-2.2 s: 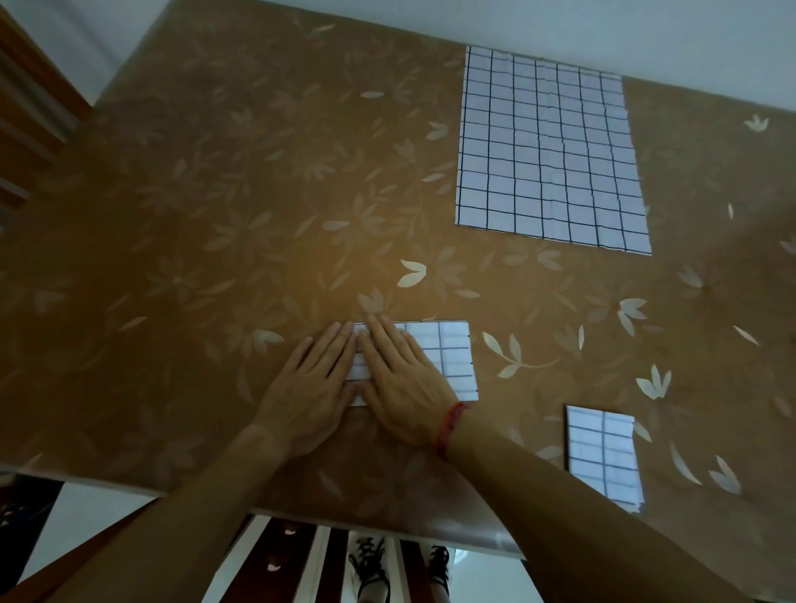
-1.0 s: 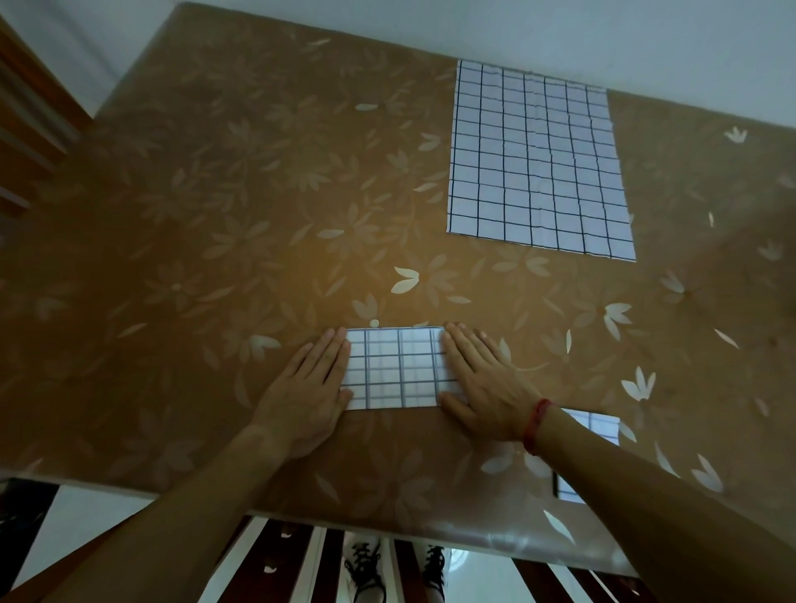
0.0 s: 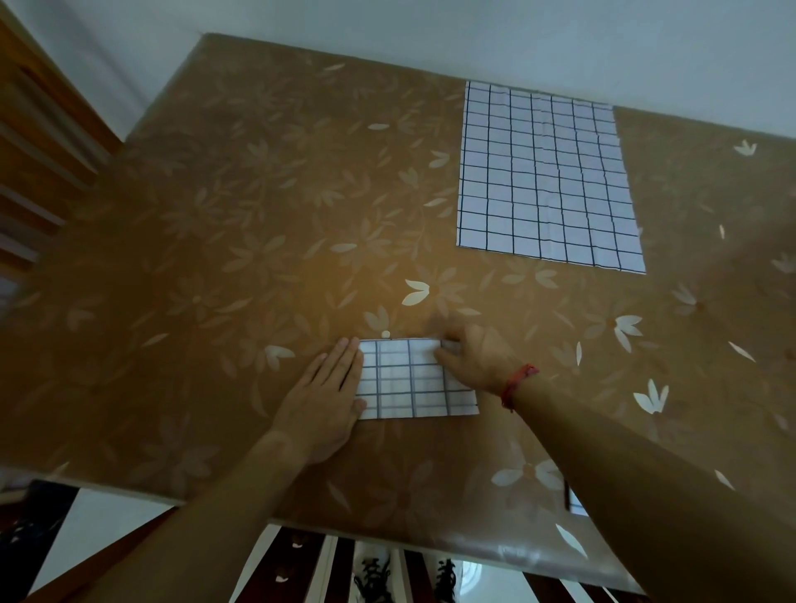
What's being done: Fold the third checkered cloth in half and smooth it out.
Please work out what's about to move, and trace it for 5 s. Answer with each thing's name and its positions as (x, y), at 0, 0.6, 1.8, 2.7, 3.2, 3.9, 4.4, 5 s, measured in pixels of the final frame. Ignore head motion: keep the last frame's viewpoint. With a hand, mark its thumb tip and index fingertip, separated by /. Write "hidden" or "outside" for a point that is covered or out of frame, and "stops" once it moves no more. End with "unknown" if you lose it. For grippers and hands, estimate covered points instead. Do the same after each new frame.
white checkered cloth: (404, 378) (426, 364) (431, 445) (428, 412) stops
left hand: (362, 391)/(353, 353) (394, 421)/(395, 369) (395, 480)/(395, 454) (385, 419)/(378, 393) (386, 423)/(386, 384) (384, 425)/(386, 383) (383, 428)/(385, 386) (400, 396)/(402, 362)
right hand: (438, 348)/(439, 346) (462, 373)/(466, 374) (470, 475)/(458, 452) (450, 413)/(456, 373) (446, 413)/(463, 362) (399, 420)/(400, 379) (441, 422)/(445, 383) (435, 415)/(424, 356)

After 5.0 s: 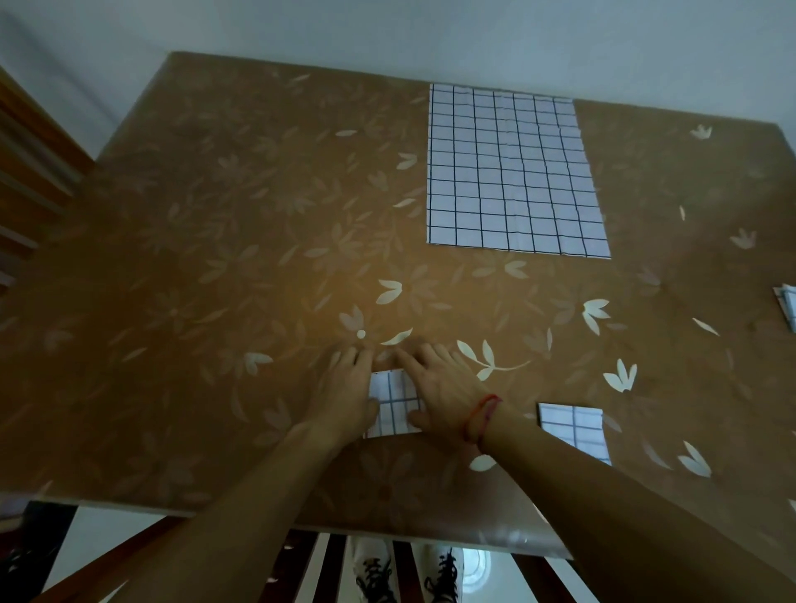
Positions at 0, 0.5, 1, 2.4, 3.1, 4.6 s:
white checkered cloth: (394, 403) (398, 407) (378, 378) (135, 415) (174, 396) (182, 393)
left hand: (377, 392)/(376, 359) (382, 384)/(382, 386) (347, 381)/(347, 369) (98, 406)/(99, 401) (141, 390)/(142, 385) (156, 398)/(154, 359)
right hand: (411, 408)/(397, 351) (417, 379)/(418, 378) (415, 367)/(428, 376) (191, 408)/(191, 423) (207, 394)/(218, 395) (178, 425)/(196, 361)

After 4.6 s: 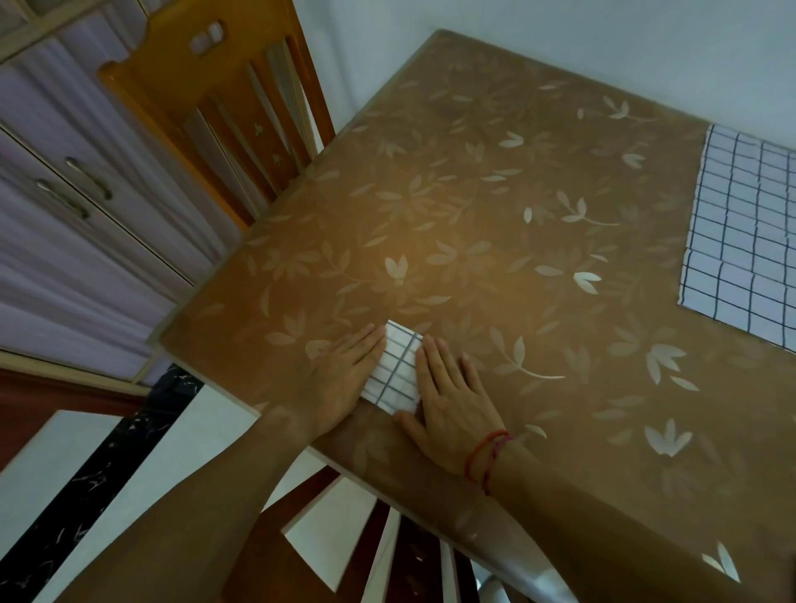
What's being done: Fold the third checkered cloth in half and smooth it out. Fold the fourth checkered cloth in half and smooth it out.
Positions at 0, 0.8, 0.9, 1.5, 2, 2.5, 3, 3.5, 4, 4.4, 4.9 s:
white checkered cloth: (397, 368) (393, 366) (395, 365) (396, 366) (393, 366) (398, 365) (363, 350) stops
left hand: (373, 363)/(384, 325) (353, 377)/(368, 365) (350, 355)/(365, 358) (367, 335)/(381, 338) (373, 333)/(382, 338) (428, 347)/(422, 327) (655, 415)/(612, 348) outside outside outside/(793, 345) (767, 357)/(739, 308)
right hand: (397, 402)/(422, 343) (396, 384)/(420, 329) (419, 360)/(428, 328) (443, 350)/(432, 353) (442, 358)/(430, 356) (500, 367)/(503, 352) (744, 454)/(751, 399) outside outside outside outside

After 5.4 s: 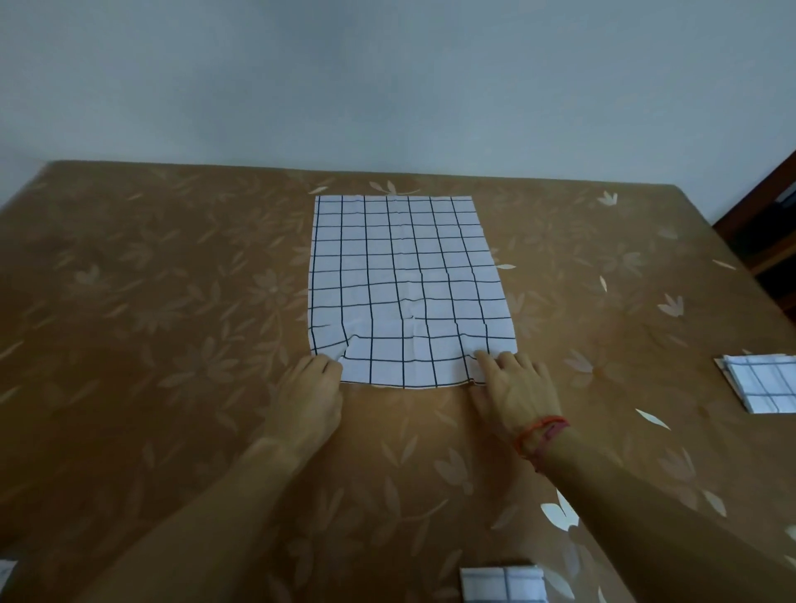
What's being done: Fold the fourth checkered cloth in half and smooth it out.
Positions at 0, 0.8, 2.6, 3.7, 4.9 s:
white checkered cloth: (404, 283) (338, 351) (312, 436) (300, 443) (300, 443)
left hand: (328, 392)/(337, 381) (199, 464)/(204, 465) (158, 409)/(159, 375) (279, 601)/(290, 533) outside/(167, 542)
right hand: (478, 386)/(480, 357) (456, 462)/(450, 446) (426, 389)/(436, 348) outside/(301, 539) (397, 558)/(432, 488)

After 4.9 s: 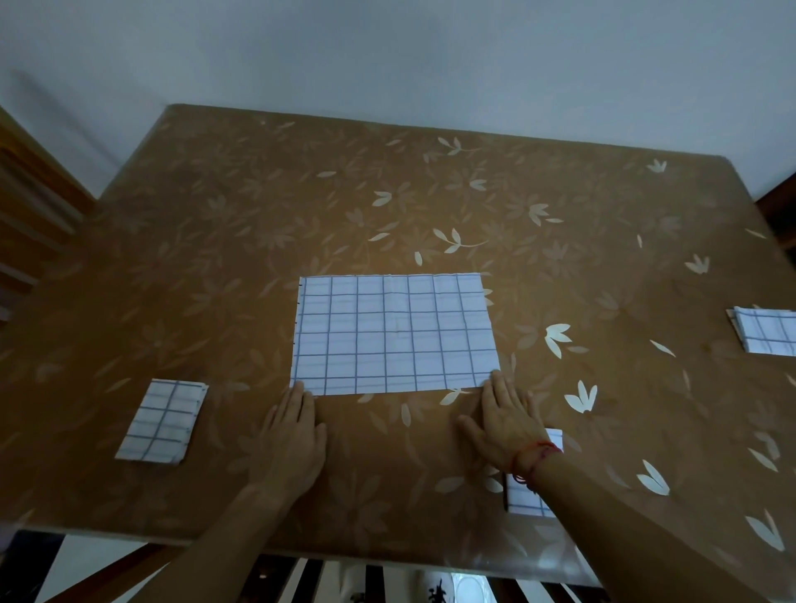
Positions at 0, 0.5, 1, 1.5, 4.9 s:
white checkered cloth: (394, 333) (394, 333) (394, 333) (394, 332) (398, 376)
left hand: (321, 418)/(305, 384) (405, 364)/(390, 328) (411, 371)/(390, 334) (410, 370)/(389, 333) (333, 391)/(333, 382)
right hand: (461, 409)/(486, 373) (468, 390)/(482, 371) (482, 341)/(495, 342) (469, 306)/(476, 317) unknown

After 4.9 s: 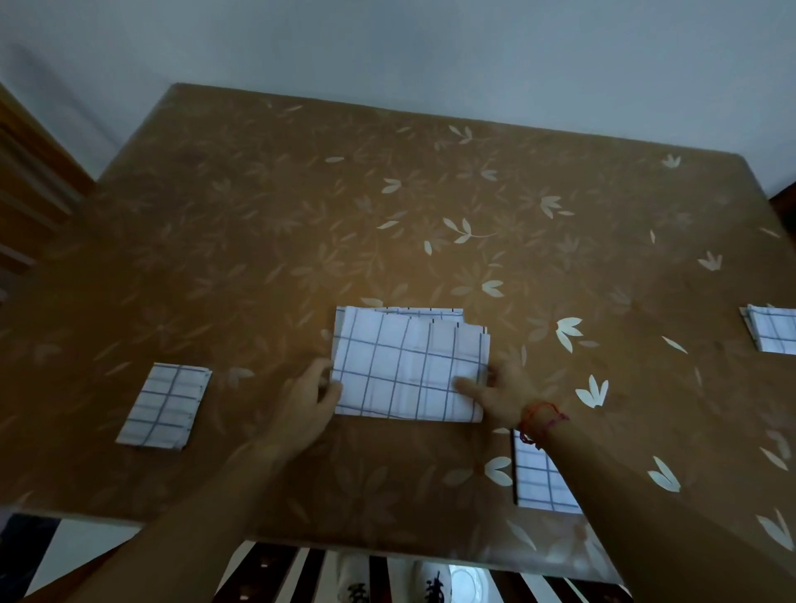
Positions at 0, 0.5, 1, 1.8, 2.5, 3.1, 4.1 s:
left hand: (341, 379)/(341, 370) (331, 399)/(333, 388) (328, 378)/(327, 375) (361, 431)/(350, 403) (350, 445)/(334, 413) (399, 411)/(397, 377) (400, 411)/(401, 373)

